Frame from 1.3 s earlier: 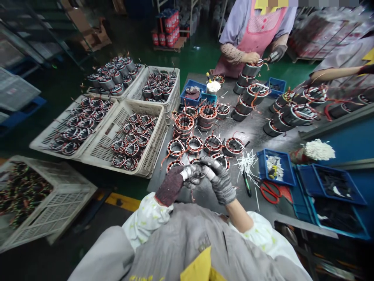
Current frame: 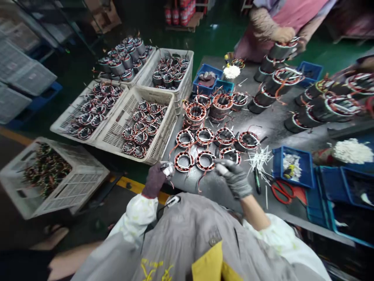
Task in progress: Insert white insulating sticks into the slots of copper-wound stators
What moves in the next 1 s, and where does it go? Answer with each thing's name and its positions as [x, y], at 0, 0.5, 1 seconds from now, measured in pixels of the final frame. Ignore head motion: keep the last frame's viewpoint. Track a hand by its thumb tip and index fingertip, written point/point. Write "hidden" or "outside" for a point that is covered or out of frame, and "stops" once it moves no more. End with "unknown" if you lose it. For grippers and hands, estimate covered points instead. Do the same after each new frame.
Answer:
left hand: [170, 167]/[170, 165] [192, 165]/[191, 158] [186, 170]/[184, 163]
right hand: [216, 165]/[213, 162] [300, 155]/[289, 153] [310, 166]/[314, 158]

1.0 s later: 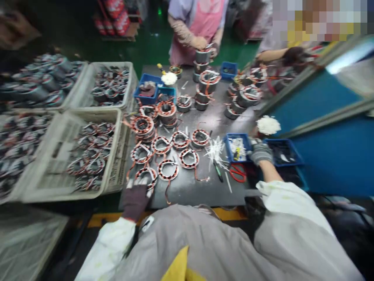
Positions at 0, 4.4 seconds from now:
left hand: [149, 191]/[147, 183] [24, 183]/[31, 181]
right hand: [248, 149]/[249, 141] [100, 165]/[106, 161]

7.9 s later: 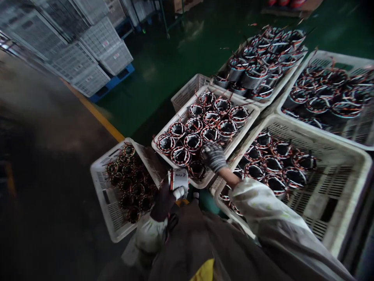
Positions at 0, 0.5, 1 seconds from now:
right hand: [201, 155]/[199, 151] [212, 155]/[210, 149] outside

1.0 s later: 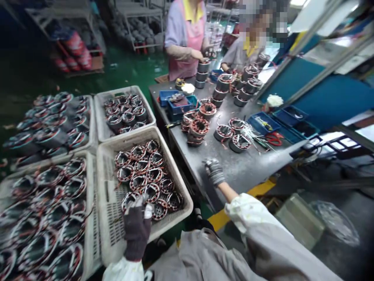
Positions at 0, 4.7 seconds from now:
left hand: [149, 207]/[148, 202] [201, 177]/[202, 173]
right hand: [206, 166]/[201, 162] [223, 171]/[222, 165]

